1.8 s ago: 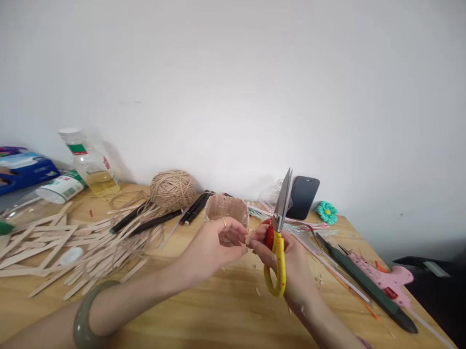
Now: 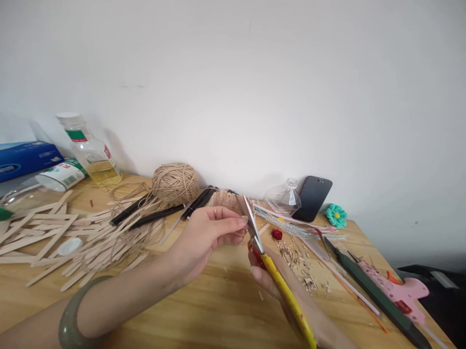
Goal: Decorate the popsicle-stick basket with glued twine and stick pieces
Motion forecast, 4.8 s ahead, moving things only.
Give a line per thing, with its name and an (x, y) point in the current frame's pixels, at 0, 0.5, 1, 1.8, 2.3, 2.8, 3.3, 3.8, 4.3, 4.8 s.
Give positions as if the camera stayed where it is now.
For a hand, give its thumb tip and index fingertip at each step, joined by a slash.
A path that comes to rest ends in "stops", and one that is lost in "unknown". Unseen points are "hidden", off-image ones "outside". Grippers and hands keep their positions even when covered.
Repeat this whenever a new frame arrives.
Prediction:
left hand: (252, 221)/(244, 224) (252, 221)/(243, 223) (250, 222)/(241, 223) (249, 226)/(241, 228) (244, 229)/(240, 230) (253, 222)/(245, 224) (252, 227)/(244, 229) (252, 228)/(245, 231) (248, 233)/(243, 234) (254, 231)/(245, 224)
right hand: (244, 266)/(254, 270) (248, 267)/(263, 275) (246, 270)/(265, 277) (256, 275)/(260, 280) (253, 274)/(255, 276) (251, 272)/(256, 273) (256, 276)/(252, 272) (257, 275)/(253, 270) (253, 280)/(250, 271) (253, 271)/(259, 271)

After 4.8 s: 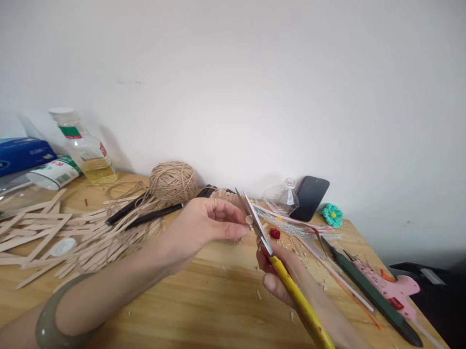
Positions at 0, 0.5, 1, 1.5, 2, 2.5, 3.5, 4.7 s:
right hand: (253, 271)/(259, 270) (256, 280)/(254, 274) (253, 280)/(247, 270) (253, 274)/(254, 268) (255, 277)/(254, 274) (251, 276)/(247, 266) (248, 270)/(258, 268) (258, 278)/(254, 274)

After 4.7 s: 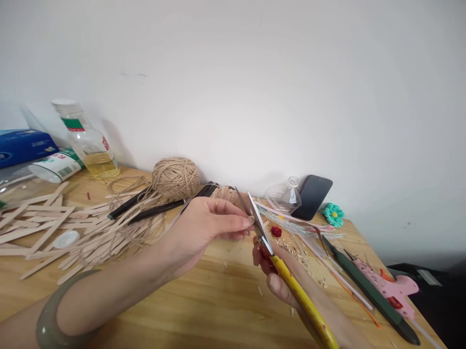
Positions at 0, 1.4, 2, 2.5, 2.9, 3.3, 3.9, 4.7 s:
left hand: (263, 220)/(250, 223) (252, 221)/(245, 220) (254, 220)/(247, 218) (254, 223)/(244, 223) (254, 225)/(244, 225) (254, 225)/(245, 225) (249, 226)/(243, 225) (253, 223)/(249, 226)
right hand: (263, 275)/(257, 271) (263, 280)/(276, 280) (264, 271)/(259, 270) (261, 277)/(251, 268) (261, 279)/(252, 267) (261, 277)/(245, 262) (262, 278)/(249, 270) (258, 271)/(254, 267)

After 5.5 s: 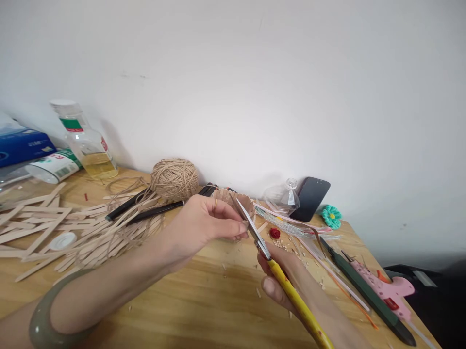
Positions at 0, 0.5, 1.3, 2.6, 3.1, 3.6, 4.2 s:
scissors with red and yellow handles: (272, 265) (272, 267) (273, 270) (236, 329) stops
small wooden stick piece: (245, 225) (243, 228) (240, 230) (265, 285) (265, 283) (267, 259) (258, 237)
popsicle-stick basket: (232, 205) (232, 205) (232, 205) (232, 205) (232, 205) (234, 215) (242, 251)
left hand: (248, 229)/(246, 230) (246, 232)/(243, 231) (241, 234)/(245, 233) (249, 291)/(266, 283) (241, 298)/(258, 282) (231, 227)/(238, 227) (248, 241)/(255, 232)
right hand: (257, 276)/(250, 273) (249, 279)/(268, 282) (250, 282)/(278, 285) (270, 294)/(259, 297) (263, 285)/(259, 297) (270, 261)/(266, 268) (274, 257)/(258, 238)

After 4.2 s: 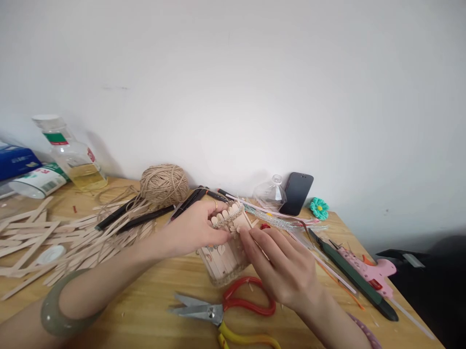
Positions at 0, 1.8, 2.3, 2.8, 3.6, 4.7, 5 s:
popsicle-stick basket: (225, 244) (223, 221) (230, 222) (230, 223) (234, 224) (232, 225) (265, 240)
pink hot glue gun: (370, 272) (370, 272) (370, 272) (375, 275) hidden (404, 281) (412, 300)
left hand: (232, 235)/(239, 227) (232, 233)/(232, 230) (239, 236)/(247, 232) (241, 237)/(238, 238) (243, 259)/(245, 261) (224, 241)/(230, 231) (256, 245)/(253, 243)
right hand: (252, 246)/(240, 231) (325, 252)/(314, 247) (406, 286)/(371, 262) (385, 279)/(370, 261) unknown

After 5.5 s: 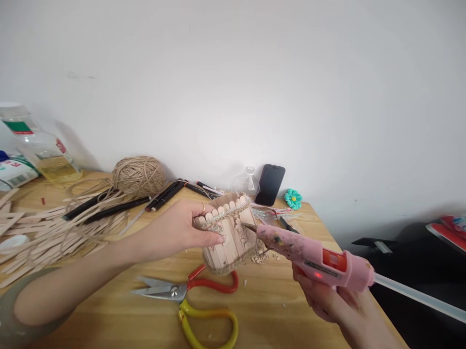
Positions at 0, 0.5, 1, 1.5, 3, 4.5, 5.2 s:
popsicle-stick basket: (228, 233) (227, 237) (224, 235) (224, 235) (211, 209) (210, 198) (201, 200)
pink hot glue gun: (319, 260) (306, 264) (303, 264) hidden hidden (338, 245) (329, 242)
left hand: (224, 239)/(227, 236) (225, 239)/(229, 236) (222, 238)/(223, 237) (223, 238)/(222, 236) (207, 209)/(206, 206) (203, 201)/(205, 194) (197, 201)/(196, 200)
right hand: (290, 269)/(305, 285) (291, 269)/(266, 242) (291, 270)/(266, 239) unknown

